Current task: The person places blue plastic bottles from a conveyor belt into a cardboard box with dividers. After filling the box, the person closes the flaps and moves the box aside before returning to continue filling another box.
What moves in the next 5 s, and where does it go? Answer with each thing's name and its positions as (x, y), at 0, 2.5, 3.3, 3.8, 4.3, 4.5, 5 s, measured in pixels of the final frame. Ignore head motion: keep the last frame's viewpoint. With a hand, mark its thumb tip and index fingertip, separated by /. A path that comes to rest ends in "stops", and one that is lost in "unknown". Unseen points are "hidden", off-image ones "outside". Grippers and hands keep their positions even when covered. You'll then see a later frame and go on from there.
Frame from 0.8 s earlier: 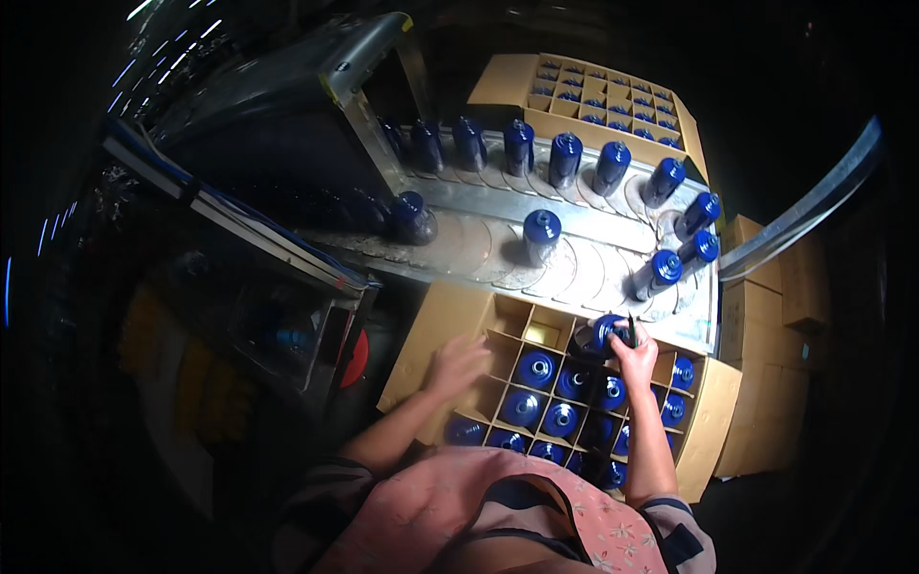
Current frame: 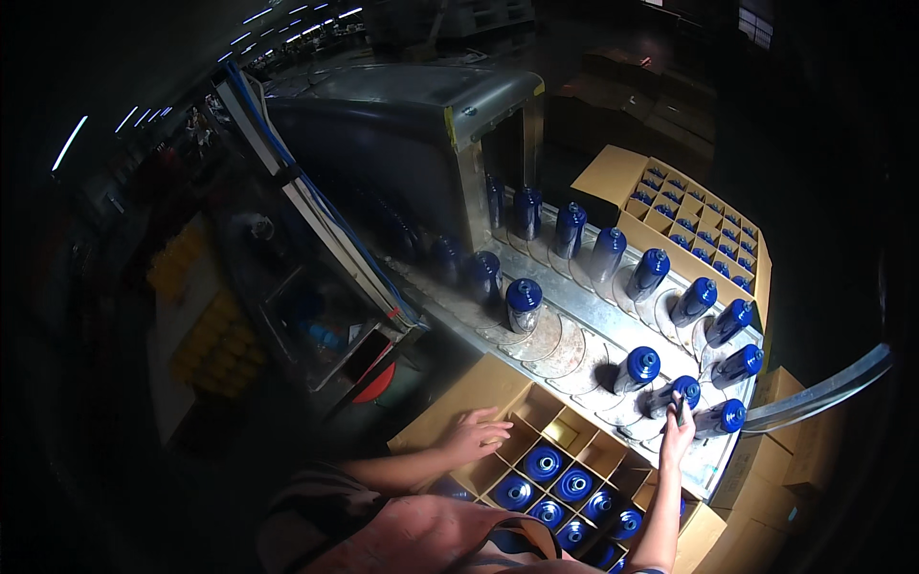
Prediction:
blue plastic bottle: (574, 485) (561, 334) (612, 371) stops
green utility knife: (679, 409) (667, 527) (674, 541) (676, 525) (670, 521) (676, 505) (674, 506)
left hand: (496, 445)/(506, 434) (526, 306)/(522, 279) (522, 345)/(525, 327) (490, 362)/(495, 349) (256, 285)/(248, 266) (250, 445)/(233, 445) (355, 558)/outside
right hand: (667, 416)/(673, 403) (667, 525)/(670, 521) (675, 535)/(672, 535) (679, 518)/(675, 520) (673, 515)/(672, 516) (674, 501)/(673, 504) unknown

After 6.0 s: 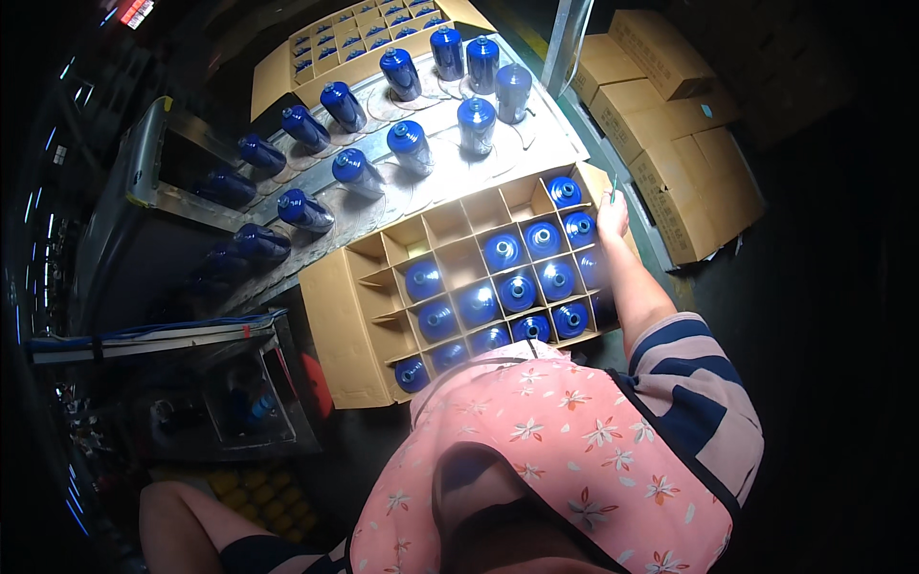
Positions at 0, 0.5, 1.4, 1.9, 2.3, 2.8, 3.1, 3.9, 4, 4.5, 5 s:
blue plastic bottle: (422, 280) (422, 280) (422, 280) (442, 295) (354, 309) (274, 246) (296, 222) (449, 204) (460, 206) (541, 213) (541, 213)
blue plastic bottle: (478, 304) (478, 304) (478, 304) (478, 304) (478, 304) (478, 304) (478, 304) (478, 304) (478, 304) (478, 304) (595, 362)
green utility knife: (612, 192) (617, 190) (644, 182) (642, 188) (650, 186) (682, 205) (682, 206) (684, 212) (684, 209) (684, 210) (675, 204)
left hand: outside outside (487, 296)/(486, 282) (465, 280)/(457, 264) (346, 299)/(336, 281) (274, 239)/(263, 234) (307, 232)/(289, 222) (436, 181)/(422, 167) (442, 180)/(424, 162) (585, 335)/(591, 326) (568, 332)/(571, 315)
right hand: (606, 193)/(610, 190) (610, 192)/(613, 191) (641, 185)/(648, 182) (637, 190)/(643, 192) (645, 187)/(652, 187) (674, 206)/(682, 207) (675, 205)/(680, 209) (680, 213)/(685, 213) (681, 209)/(687, 209) (682, 211)/(686, 210) (672, 206)/(677, 205)

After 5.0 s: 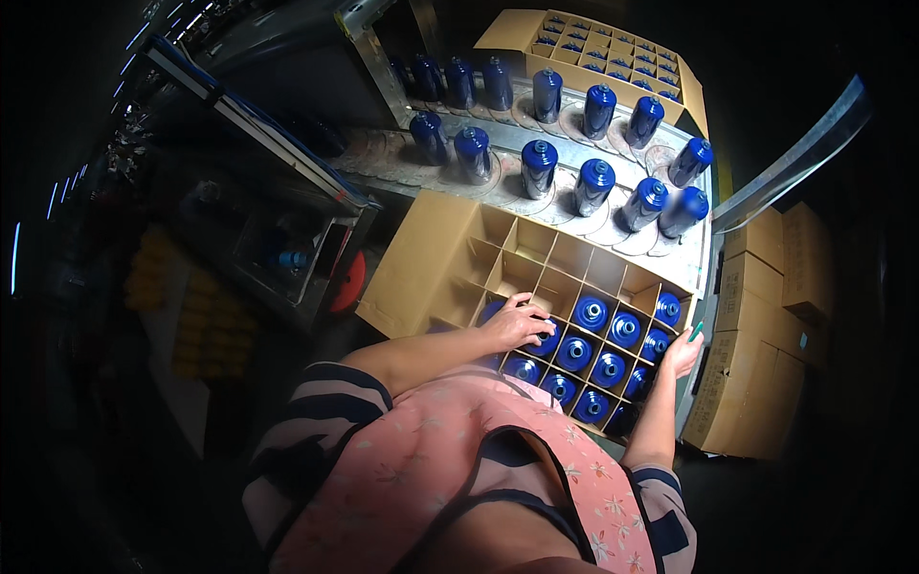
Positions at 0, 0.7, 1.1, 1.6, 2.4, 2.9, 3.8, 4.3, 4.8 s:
blue plastic bottle: (541, 336) (376, 120) (405, 118) (424, 115) stops
blue plastic bottle: (492, 314) (492, 314) (492, 314) (492, 314) (492, 314) (425, 292) (532, 140) (496, 154) (496, 154)
green utility knife: (695, 331) (696, 332) (684, 341) (680, 334) (642, 346) (665, 353) (652, 345) (669, 396) (656, 344)
left hand: (538, 345)/(551, 334) (358, 110)/(351, 103) (396, 112)/(388, 105) (504, 130)/(505, 115) (404, 288)/(417, 283) (411, 292)/(426, 280) (546, 155)/(552, 136) (403, 248)/(409, 239) (469, 373)/(486, 373)
right hand: (691, 330)/(697, 335) (691, 328)/(700, 333) (680, 335)/(685, 341) (677, 328)/(681, 335) (631, 344)/(641, 353) (654, 353)/(663, 363) (644, 346)/(655, 350) (667, 388)/(677, 395) (644, 339)/(655, 335)

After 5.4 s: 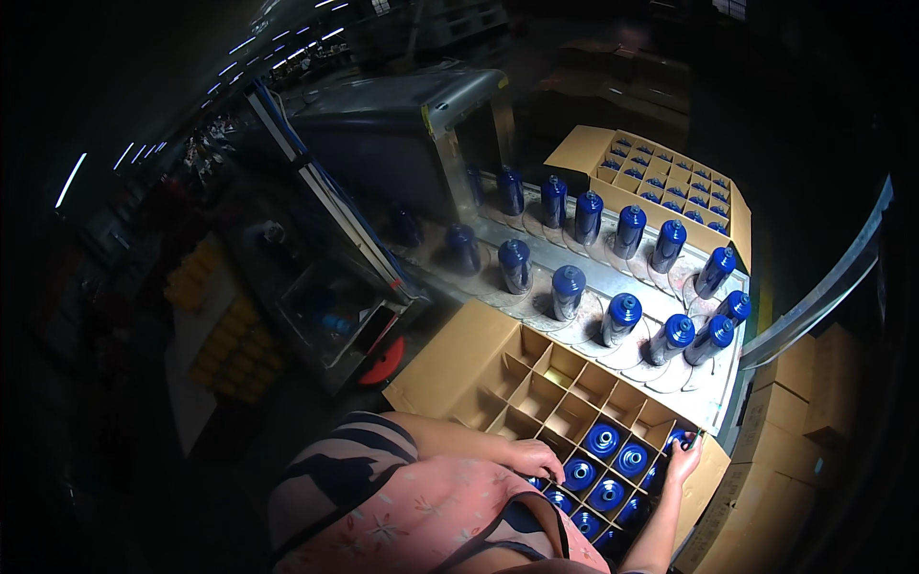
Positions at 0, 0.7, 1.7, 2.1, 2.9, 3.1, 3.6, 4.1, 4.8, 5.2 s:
blue plastic bottle: (606, 495) (606, 495) (597, 471) (601, 447) (546, 267) (610, 299) stops
blue plastic bottle: (602, 439) (602, 439) (602, 439) (602, 439) (602, 439) (602, 439) (602, 439) (602, 443) (501, 301) (576, 276)
green utility knife: (686, 442) (683, 452) (666, 417) (670, 434) (663, 438) (671, 437) (681, 444) (682, 445) (678, 445) (673, 439)
left hand: (544, 481)/(558, 482) (569, 485)/(591, 482) (582, 477)/(603, 478) (578, 449)/(596, 438) (540, 263)/(542, 247) (568, 304)/(574, 290) (601, 456)/(612, 455) (600, 449)/(615, 440) (463, 310)/(465, 286) (560, 273)/(562, 256)
right hand: (674, 445)/(687, 439) (677, 454)/(684, 446) (663, 428)/(676, 416) (667, 444)/(681, 430) (657, 448)/(673, 433) (665, 447)/(681, 432) (676, 457)/(691, 439) (677, 458)/(692, 442) (675, 459)/(690, 441) (671, 451)/(684, 434)

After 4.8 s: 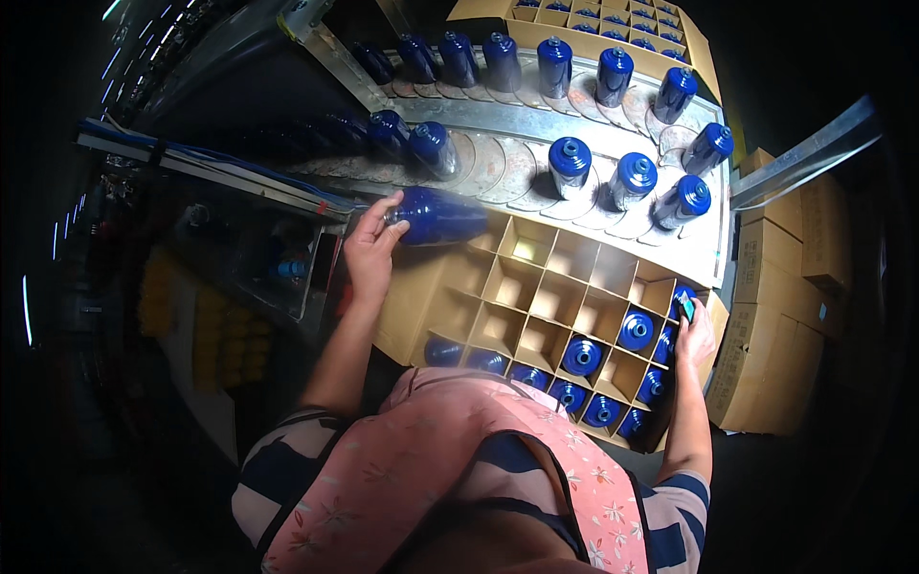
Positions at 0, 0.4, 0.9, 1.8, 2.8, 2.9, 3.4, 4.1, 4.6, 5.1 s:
blue plastic bottle: (438, 217) (525, 150) (488, 161) (582, 185) (582, 185) (582, 185) (582, 185) (582, 185) (582, 185) hidden
blue plastic bottle: hidden hidden hidden hidden (358, 144) (358, 144) (432, 143) (459, 130) (567, 170) (567, 170)
green utility knife: (686, 307) (680, 300) (693, 303) (696, 309) (693, 297) (692, 297) (687, 306) (672, 283) (673, 292) (687, 290)
left hand: (406, 226)/(399, 198) (509, 142)/(506, 122) (507, 144)/(499, 118) (506, 238)/(508, 222) (511, 323)/(517, 312) (502, 304)/(507, 293) (425, 141)/(411, 121) (444, 134)/(444, 119) (430, 361)/(442, 345) (426, 346)/(426, 329)
right hand: (686, 323)/(698, 303) (680, 314)/(691, 295) (690, 316)/(702, 297) (694, 324)/(707, 303) (689, 310)/(700, 293) (689, 310)/(700, 293) (686, 316)/(697, 299) (670, 293)/(681, 279) (670, 304)/(682, 287) (685, 302)/(696, 287)

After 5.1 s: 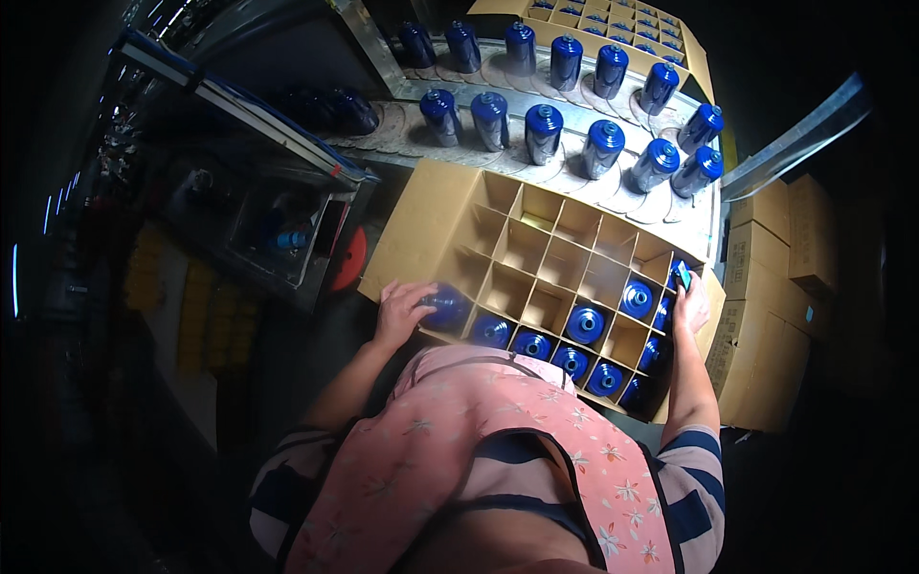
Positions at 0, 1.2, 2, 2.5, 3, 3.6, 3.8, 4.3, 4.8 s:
blue plastic bottle: (441, 307) (472, 130) (446, 132) (446, 132) (446, 132) (446, 132) (446, 132) hidden hidden
blue plastic bottle: (678, 274) (678, 274) (678, 274) (678, 274) (678, 274) (691, 302) (682, 279) (438, 152) (446, 111)
blue plastic bottle: hidden (369, 98) (363, 92) (385, 99) (402, 109) (434, 122) stops
green utility knife: (684, 276) (694, 310) (696, 300) (700, 321) (698, 314) (715, 300) (737, 276) (544, 134) (469, 97)
left hand: (430, 309)/(432, 291) (470, 111)/(466, 97) (362, 97)/(353, 90) (378, 90)/(368, 87) (421, 135)/(409, 123) (488, 240)/(466, 215) (481, 233)/(460, 211) (472, 243)/(467, 230) (472, 257)/(467, 244)
right hand: (681, 287)/(692, 273) (691, 318)/(703, 300) (693, 312)/(704, 293) (695, 322)/(706, 305) (695, 328)/(707, 310) (705, 295)/(712, 292) (721, 270)/(728, 267) (512, 147)/(520, 134) (451, 108)/(466, 103)

